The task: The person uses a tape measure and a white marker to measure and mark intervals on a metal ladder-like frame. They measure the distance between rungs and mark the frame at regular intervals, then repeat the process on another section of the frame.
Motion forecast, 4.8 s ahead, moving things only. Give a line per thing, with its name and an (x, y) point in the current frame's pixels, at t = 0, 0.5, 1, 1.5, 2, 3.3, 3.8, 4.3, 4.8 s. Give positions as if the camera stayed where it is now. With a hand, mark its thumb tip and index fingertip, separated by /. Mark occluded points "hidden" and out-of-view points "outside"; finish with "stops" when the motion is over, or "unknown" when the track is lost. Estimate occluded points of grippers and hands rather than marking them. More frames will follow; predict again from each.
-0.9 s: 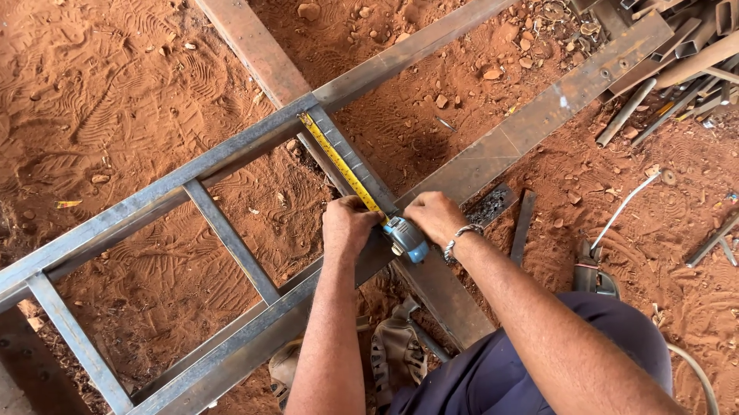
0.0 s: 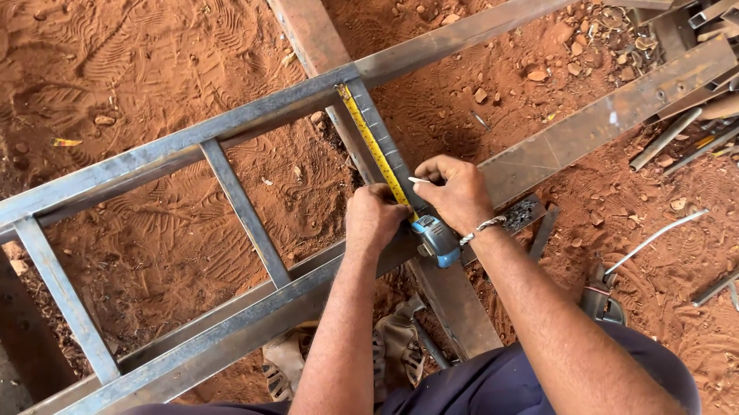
small white chalk marker: (419, 181) (406, 187) (410, 185) (414, 182) (418, 182) (418, 198) (416, 200) (414, 199) (439, 193)
right hand: (417, 186)/(419, 177) (410, 190)/(408, 180) (412, 188)/(412, 180) (414, 186)/(414, 179) (421, 185)/(420, 179) (424, 200)/(422, 193) (423, 200)/(422, 194) (422, 199)/(420, 192) (444, 197)/(440, 195)

